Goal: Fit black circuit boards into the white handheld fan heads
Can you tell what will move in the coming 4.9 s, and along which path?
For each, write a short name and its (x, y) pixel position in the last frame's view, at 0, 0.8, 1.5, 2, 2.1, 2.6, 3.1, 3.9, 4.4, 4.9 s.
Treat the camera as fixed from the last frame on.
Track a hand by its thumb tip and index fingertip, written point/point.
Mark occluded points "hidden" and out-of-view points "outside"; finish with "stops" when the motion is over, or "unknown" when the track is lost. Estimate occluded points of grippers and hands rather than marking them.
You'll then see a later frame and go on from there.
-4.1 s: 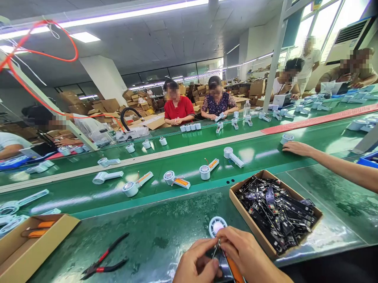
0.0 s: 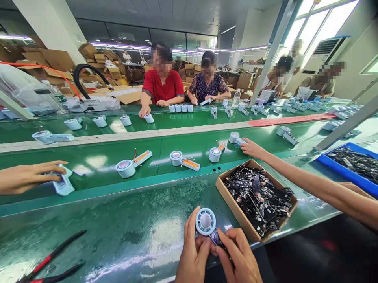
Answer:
pale blue-white handheld fan housing with orange battery: (206, 224) (205, 224) (206, 223) (213, 218) (213, 216) (206, 221) (206, 219) stops
black circuit board: (220, 241) (220, 241) (220, 241) (219, 241) (220, 238) (222, 237) (221, 235) (222, 235) (221, 230) (225, 234)
left hand: (207, 233)/(198, 210) (209, 232)/(197, 211) (204, 235)/(217, 229) (206, 229)/(217, 235) (205, 228)/(218, 230) (202, 237)/(218, 230) (199, 233)/(215, 229) (200, 233)/(211, 224) (199, 226)/(201, 209) (205, 247)/(213, 234)
right hand: (221, 248)/(217, 231) (223, 249)/(219, 233) (229, 249)/(221, 241) (228, 247)/(221, 238) (227, 246)/(221, 235) (227, 245)/(222, 234) (227, 243)/(221, 233) (226, 241)/(221, 231) (224, 233)/(219, 226) (224, 236)/(220, 227)

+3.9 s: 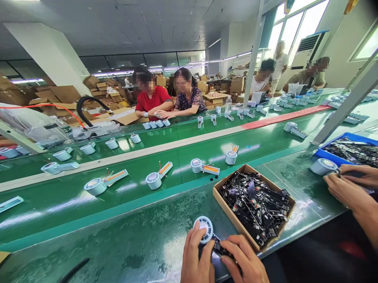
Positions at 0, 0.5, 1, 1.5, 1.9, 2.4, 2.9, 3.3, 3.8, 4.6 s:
black circuit board: (222, 249) (220, 244) (224, 248) (223, 245) (221, 247) (223, 249) (223, 246) (219, 245) (218, 242) (224, 239)
left hand: (200, 250)/(210, 239) (199, 242)/(199, 223) (206, 264)/(212, 249) (208, 263)/(217, 248) (198, 239)/(200, 221) (200, 241)/(200, 223) (201, 242)/(200, 224) (201, 241)/(201, 223) (199, 238)/(200, 223) (206, 239)/(202, 221)
right hand: (227, 256)/(221, 245) (222, 247)/(218, 240) (224, 250)/(219, 240) (223, 249)/(219, 240) (222, 250)/(217, 240) (222, 249)/(218, 239) (223, 248)/(219, 238) (222, 248)/(217, 239) (224, 249)/(218, 238) (228, 239)/(222, 239)

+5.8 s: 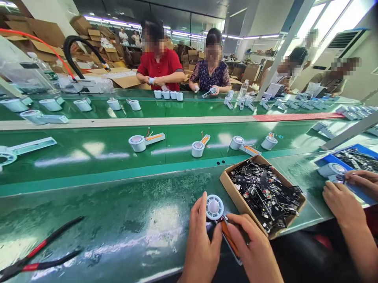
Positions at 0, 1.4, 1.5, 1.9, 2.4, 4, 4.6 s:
pale blue-white handheld fan housing with orange battery: (215, 211) (218, 212) (217, 211) (213, 211) (215, 213) (213, 212) (235, 221)
black circuit board: (229, 221) (229, 225) (230, 227) (225, 227) (226, 227) (227, 240) (242, 256)
left hand: (214, 222)/(205, 197) (219, 224)/(208, 197) (217, 227)/(208, 199) (208, 225)/(205, 202) (210, 228)/(205, 204) (212, 220)/(209, 195) (228, 269)/(216, 231)
right hand: (231, 227)/(226, 220) (231, 228)/(228, 219) (230, 230)/(227, 220) (230, 235)/(224, 224) (229, 232)/(224, 224) (238, 251)/(223, 232) (248, 266)/(231, 264)

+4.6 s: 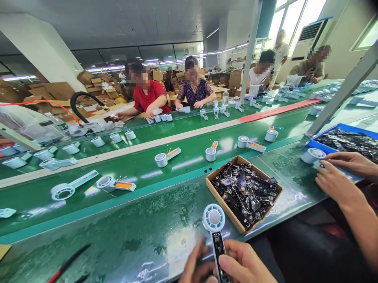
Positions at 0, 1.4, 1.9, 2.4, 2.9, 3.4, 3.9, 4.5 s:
pale blue-white handheld fan housing with orange battery: (214, 221) hidden (186, 240) (190, 226) (187, 229) (187, 225) (190, 226) (193, 227)
black circuit board: (220, 252) hidden hidden (181, 264) (171, 271) (184, 266) (180, 271) (180, 268)

